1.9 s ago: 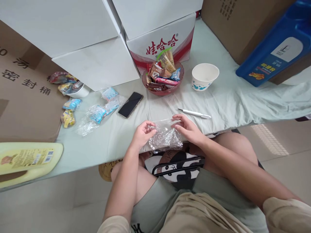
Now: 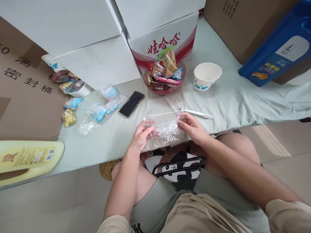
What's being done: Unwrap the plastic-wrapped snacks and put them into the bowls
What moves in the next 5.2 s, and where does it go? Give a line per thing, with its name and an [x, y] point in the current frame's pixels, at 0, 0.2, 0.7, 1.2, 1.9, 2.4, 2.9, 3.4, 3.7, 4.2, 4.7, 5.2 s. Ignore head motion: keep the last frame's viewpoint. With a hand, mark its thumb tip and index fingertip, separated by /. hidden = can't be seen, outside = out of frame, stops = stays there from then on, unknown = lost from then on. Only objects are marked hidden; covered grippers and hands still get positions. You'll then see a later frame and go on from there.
clear plastic wrap sheet: [164, 128] [167, 134] [166, 130] [166, 131] [166, 130] [164, 128] [164, 124] [164, 123] [162, 127] [163, 129] [165, 130] [166, 131]
left hand: [154, 127]/[154, 123] [152, 128]/[151, 126] [155, 129]/[154, 126] [157, 129]/[155, 123] [158, 130]/[155, 123] [155, 127]/[151, 121] [154, 124]/[152, 124] [152, 124]/[149, 124] [146, 123]/[148, 126] [154, 127]/[153, 124] [153, 128]/[152, 127] [154, 128]/[154, 127]
right hand: [177, 122]/[177, 119] [177, 125]/[178, 124] [176, 125]/[177, 121] [175, 130]/[175, 120] [179, 129]/[177, 121] [174, 128]/[177, 126] [172, 129]/[174, 119] [175, 124]/[177, 123] [180, 121]/[178, 127] [173, 130]/[172, 126] [174, 130]/[172, 127] [174, 130]/[174, 130]

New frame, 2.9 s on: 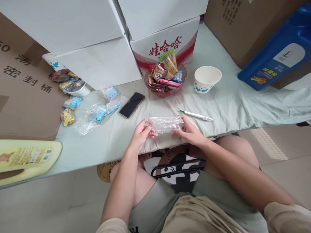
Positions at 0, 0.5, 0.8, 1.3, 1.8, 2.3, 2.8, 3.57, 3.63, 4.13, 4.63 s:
clear plastic wrap sheet: [164, 125] [164, 125] [163, 128] [164, 131] [165, 132] [166, 132] [165, 129] [216, 74] [208, 76] hidden hidden
left hand: [154, 125]/[152, 125] [152, 125]/[149, 125] [147, 124]/[148, 127] [154, 129]/[153, 126] [153, 129]/[153, 128] [154, 129]/[154, 128] [155, 126]/[154, 125] [153, 124]/[153, 124] stops
right hand: [173, 131]/[174, 121] [176, 126]/[178, 125] [180, 123]/[178, 128] [173, 132]/[173, 127] [174, 131]/[172, 129] [174, 131]/[174, 132] [175, 128]/[175, 130] [218, 76]/[218, 73] [213, 79]/[213, 77] [200, 86]/[202, 88] [199, 80]/[204, 83]

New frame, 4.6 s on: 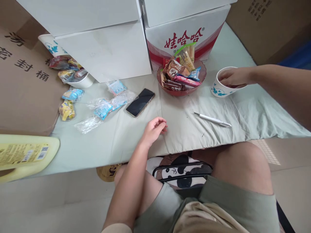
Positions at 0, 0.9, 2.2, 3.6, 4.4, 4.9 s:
clear plastic wrap sheet: [96, 115] [96, 115] [93, 108] [175, 118] [178, 125] [179, 128]
bundle of blue snack packets: [103, 110] [103, 110] [93, 110] [174, 123] [178, 125] [179, 128]
left hand: [167, 123]/[165, 124] [112, 128]/[106, 125] [102, 112]/[88, 104] [179, 129]/[174, 126] [184, 134]/[179, 124] [184, 135]/[179, 126]
right hand: [218, 81]/[222, 84] [180, 130]/[184, 135] [178, 129]/[181, 133] [183, 130]/[181, 127] [187, 126]/[186, 114] [188, 125]/[183, 120]

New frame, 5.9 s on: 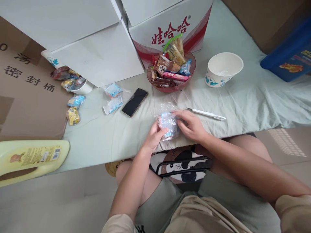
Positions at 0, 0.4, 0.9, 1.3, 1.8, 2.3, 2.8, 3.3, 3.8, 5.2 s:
clear plastic wrap sheet: [167, 123] [171, 126] [169, 127] [164, 122] [163, 122] [163, 122] [158, 121] [159, 119] [163, 120] [155, 119]
bundle of blue snack packets: [168, 124] [170, 124] [168, 125] [164, 121] [163, 121] [163, 121] [158, 120] [159, 118] [163, 119] [155, 118]
white pen-shaped craft knife: [206, 114] [206, 114] [206, 114] [206, 114] [206, 114] [206, 114] [203, 113] [182, 127] [177, 130] [175, 131]
left hand: [169, 127]/[167, 119] [173, 132]/[170, 124] [171, 130]/[169, 120] [166, 125]/[163, 115] [165, 123]/[162, 116] [164, 123]/[162, 118] [157, 121]/[154, 117] [161, 123]/[155, 118] [166, 125]/[158, 117] [158, 122]/[151, 116]
right hand: [178, 121]/[170, 117] [176, 124]/[173, 114] [180, 125]/[172, 125] [175, 130]/[165, 125] [174, 131]/[165, 127] [174, 133]/[164, 129] [201, 113]/[200, 106] [180, 126]/[176, 126] [175, 129]/[170, 133] [177, 131]/[170, 132]

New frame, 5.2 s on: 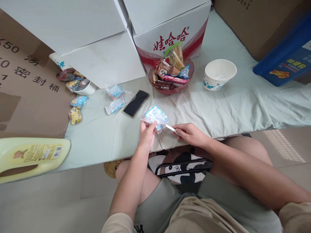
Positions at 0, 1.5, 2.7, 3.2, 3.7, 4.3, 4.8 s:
clear plastic wrap sheet: [155, 118] [157, 121] [165, 123] [162, 125] [163, 125] [162, 119] [162, 119]
bundle of blue snack packets: [155, 118] [157, 120] [164, 122] [165, 125] [166, 125] [164, 119] [163, 119]
white pen-shaped craft knife: [174, 130] [194, 117] stops
left hand: [158, 121]/[151, 116] [159, 122]/[153, 117] [163, 125]/[155, 119] [155, 120]/[155, 122] [149, 120]/[147, 119] [148, 120]/[142, 115] [149, 119]/[147, 116]
right hand: [176, 131]/[169, 132] [192, 117]/[189, 115] [180, 124]/[177, 125] [176, 131]/[170, 125] [179, 127]/[176, 128] [183, 122]/[179, 115] [182, 123]/[178, 119]

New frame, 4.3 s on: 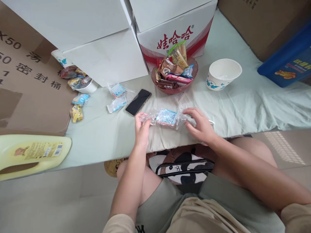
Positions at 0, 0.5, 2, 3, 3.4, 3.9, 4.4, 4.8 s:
clear plastic wrap sheet: [165, 118] [165, 119] [167, 126] [164, 133] [171, 130] [170, 135] [174, 127] [169, 126]
bundle of blue snack packets: [167, 118] [166, 118] [171, 119] [178, 123] [179, 119] [179, 123] [176, 92] [175, 69]
left hand: [150, 119]/[144, 114] [152, 118]/[149, 115] [151, 128]/[153, 129] [151, 122]/[148, 130] [158, 120]/[160, 121] [157, 122]/[157, 125] [151, 115]/[152, 116] [152, 113]/[153, 115]
right hand: [186, 122]/[182, 115] [185, 123]/[181, 118] [187, 125]/[181, 122] [181, 129]/[174, 119] [180, 122]/[176, 115] [178, 127]/[176, 120] unknown

